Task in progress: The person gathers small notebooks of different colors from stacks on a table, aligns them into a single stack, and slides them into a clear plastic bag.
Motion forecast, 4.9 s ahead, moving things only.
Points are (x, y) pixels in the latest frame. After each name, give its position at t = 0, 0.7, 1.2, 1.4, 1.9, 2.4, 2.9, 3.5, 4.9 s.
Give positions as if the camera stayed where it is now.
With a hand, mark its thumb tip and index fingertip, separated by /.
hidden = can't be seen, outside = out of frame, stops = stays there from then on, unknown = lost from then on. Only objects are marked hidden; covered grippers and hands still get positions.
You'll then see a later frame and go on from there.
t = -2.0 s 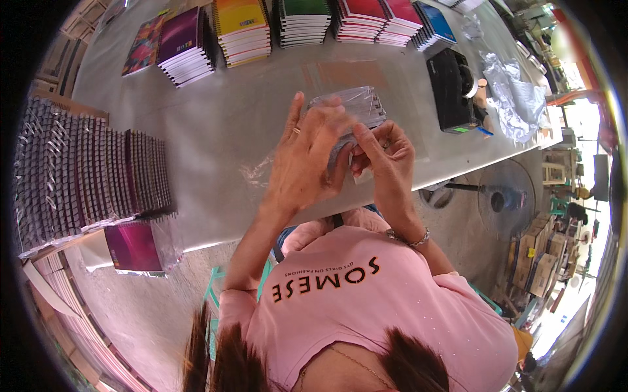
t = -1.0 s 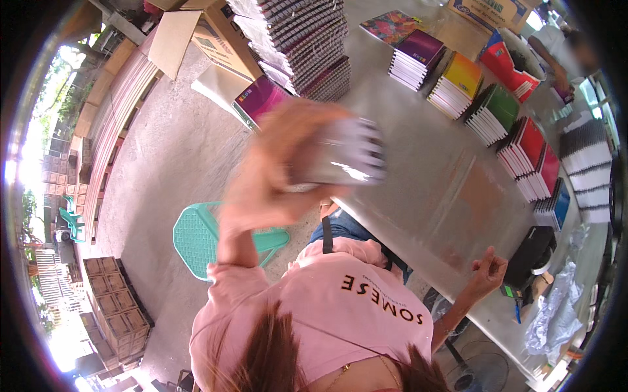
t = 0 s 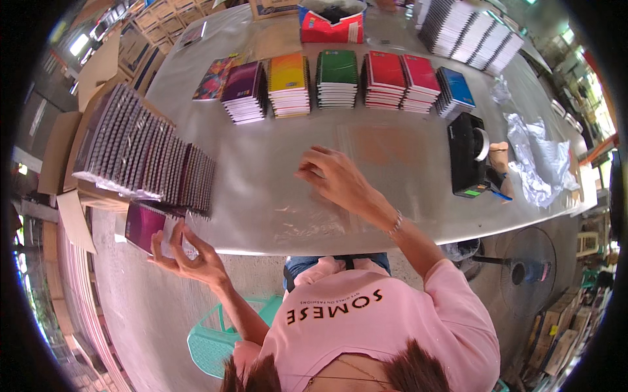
purple spiral notebooks: (241, 80) (241, 80) (235, 82) (240, 71) (253, 181) (269, 172) (272, 158) (291, 167) hidden
yellow-orange spiral notebooks: (287, 72) (287, 72) (287, 72) (287, 72) (287, 72) (295, 67) (288, 186) (302, 168) (345, 168)
green spiral notebooks: (338, 67) (338, 67) (338, 67) (338, 67) (338, 67) (338, 67) (338, 67) (335, 68) (323, 159)
red spiral notebooks: (386, 69) (386, 69) (386, 69) (386, 69) (386, 69) (386, 69) (386, 69) (386, 69) (399, 71)
left hand: (184, 226)/(181, 221) (252, 210)/(252, 204) (286, 185)/(287, 179) (291, 178)/(289, 167) (251, 172)/(260, 161) (263, 162)/(274, 156) (272, 167)/(284, 160) (284, 160)/(294, 153) (303, 149)/(312, 141)
right hand: (302, 175)/(307, 167) (253, 75)/(258, 66) (251, 82)/(259, 56) (252, 70)/(260, 46) (277, 127)/(255, 126) (293, 68)/(305, 38) (314, 131)/(289, 137) (328, 75)/(323, 67) (382, 75)/(376, 63)

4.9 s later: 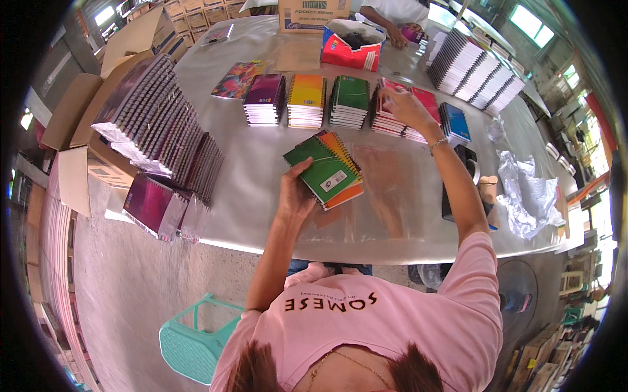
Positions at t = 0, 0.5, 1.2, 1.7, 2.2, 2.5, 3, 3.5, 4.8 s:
purple spiral notebooks: hidden hidden hidden hidden hidden hidden (352, 158) (339, 173) hidden
yellow-orange spiral notebooks: (339, 180) (341, 183) (350, 188) (369, 186) (347, 199) (344, 203) (350, 165) (339, 177) hidden
green spiral notebooks: (321, 169) (336, 166) (347, 161) (349, 164) (351, 168) (345, 170) (344, 167) (338, 178) hidden
red spiral notebooks: (394, 99) (321, 151) (335, 168) (345, 178) (333, 183) (330, 183) (341, 179) (339, 192) hidden
pink spiral notebook: (426, 103) (426, 103) (406, 109) (347, 157) (329, 175) (328, 180) (334, 187) (339, 196) hidden
blue spiral notebook: (455, 121) (455, 121) (455, 121) (455, 121) (443, 117) (406, 124) (356, 199) (340, 207) (345, 182)
left hand: (302, 159)/(310, 154) (298, 146)/(313, 141) (306, 148)/(330, 148) (304, 149)/(331, 142) (301, 150)/(322, 152) (301, 156)/(325, 157) (347, 207)/(323, 160) (342, 212)/(314, 166) (334, 178)/(324, 170)
right hand: (378, 102)/(374, 91) (369, 129)/(368, 117) (430, 111)/(429, 100) (388, 136)/(387, 129) (440, 120)/(443, 113) (426, 143)/(421, 134) (352, 212)/(368, 176) (343, 219)/(357, 182) (358, 188)/(354, 178)

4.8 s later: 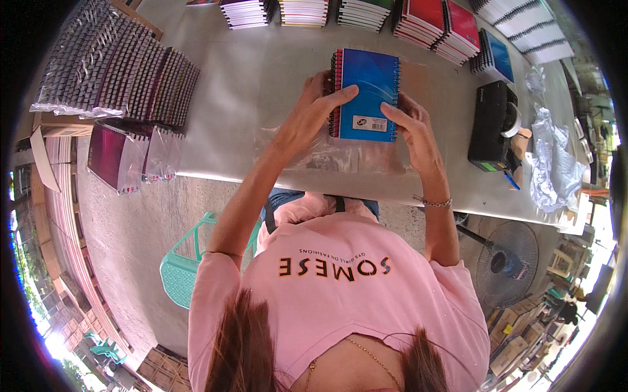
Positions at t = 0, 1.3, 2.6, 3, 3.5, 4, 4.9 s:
clear plastic wrapper: (343, 122) (351, 119) (347, 119) (349, 119) (351, 112) (354, 100) (356, 96)
left hand: (353, 89)/(340, 76) (306, 106)/(283, 85) (282, 121)/(281, 110) (286, 110)/(284, 98) (310, 85)/(315, 71) (322, 66)/(314, 75) (365, 86)/(359, 85)
right hand: (384, 107)/(379, 91) (413, 129)/(429, 114) (413, 139)/(428, 121) (418, 125)/(428, 109) (411, 95)/(406, 86) (407, 92)/(404, 97) (381, 87)/(386, 87)

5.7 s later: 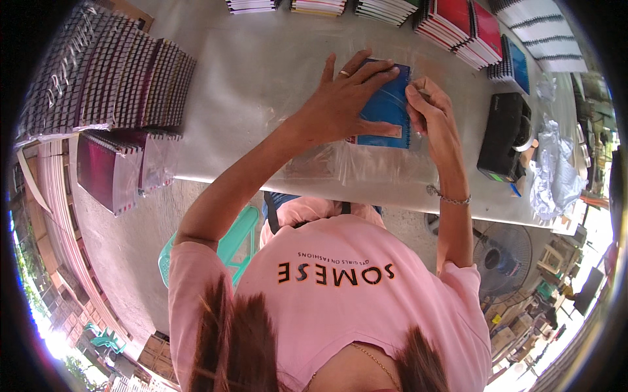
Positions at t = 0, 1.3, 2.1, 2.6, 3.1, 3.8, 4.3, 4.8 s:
blue spiral notebook: (381, 104) (381, 104) (381, 104) (381, 104) (381, 104) (385, 111) (384, 135) (383, 141)
left hand: (391, 133)/(394, 72) (388, 117)/(388, 85) (380, 115)/(379, 84) (383, 120)/(382, 88) (382, 118)/(382, 83) (381, 100)/(346, 65) (366, 144)/(335, 70) (379, 138)/(380, 111)
right hand: (409, 86)/(409, 100) (393, 120)/(401, 78) (521, 174)/(517, 173) (486, 176)/(482, 181) (384, 96)/(397, 97) (403, 101)/(410, 84) (385, 145)/(430, 101) (386, 142)/(402, 111)

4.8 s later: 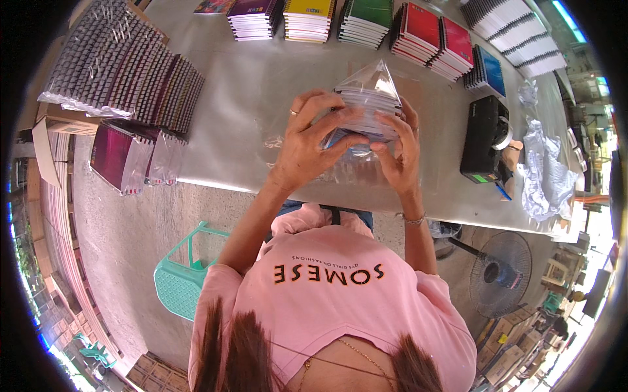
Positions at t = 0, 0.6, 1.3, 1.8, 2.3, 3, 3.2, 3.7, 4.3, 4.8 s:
blue spiral notebook: (360, 140) (361, 137) (359, 138) (361, 139) (367, 136) (367, 132) (366, 132) (362, 131) (356, 128) (369, 135)
left hand: (358, 140)/(356, 114) (361, 107)/(361, 83) (360, 124)/(369, 104) (368, 134)/(372, 119) (362, 136)/(371, 130) (363, 140)/(368, 135) (364, 141)/(372, 135) (361, 149)/(372, 136) (359, 150)/(381, 118) (378, 144)/(392, 93)
right hand: (365, 144)/(377, 115) (380, 112)/(387, 96) (377, 127)/(377, 111) (378, 138)/(378, 115) (499, 168)/(500, 172) (495, 192)/(491, 191) (483, 198)/(482, 201) (389, 133)/(386, 145) (381, 130)/(385, 149) (357, 162)/(353, 177)

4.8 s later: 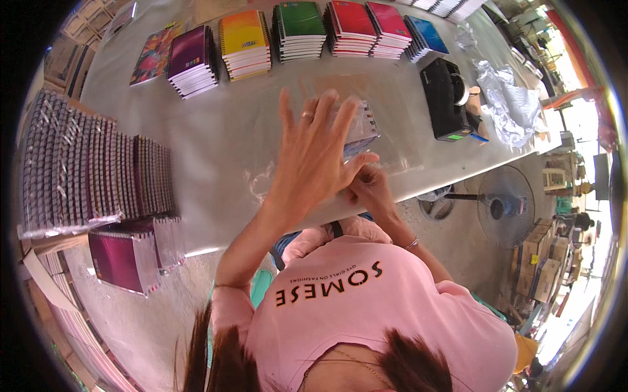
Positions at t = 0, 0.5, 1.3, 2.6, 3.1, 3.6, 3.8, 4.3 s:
blue spiral notebook: (345, 143) (352, 122) (365, 159) (352, 152) (349, 150) (350, 151) (348, 149) (352, 142)
clear plastic wrapper: (345, 129) (350, 103) (363, 136) (346, 129) (341, 128) (346, 132) stops
left hand: (361, 151)/(357, 101) (334, 152)/(298, 102) (354, 142)/(346, 128) (344, 123)/(332, 99) (335, 120)/(334, 108) (346, 147)/(346, 121) (347, 154)/(351, 134) (351, 149)/(352, 142)
right hand: (344, 172)/(345, 186) (365, 138)/(377, 86) (410, 121)/(415, 100) (359, 124)/(360, 110) (357, 120)/(343, 106) (356, 149)/(350, 125) (361, 146)/(357, 127) (469, 120)/(462, 124)

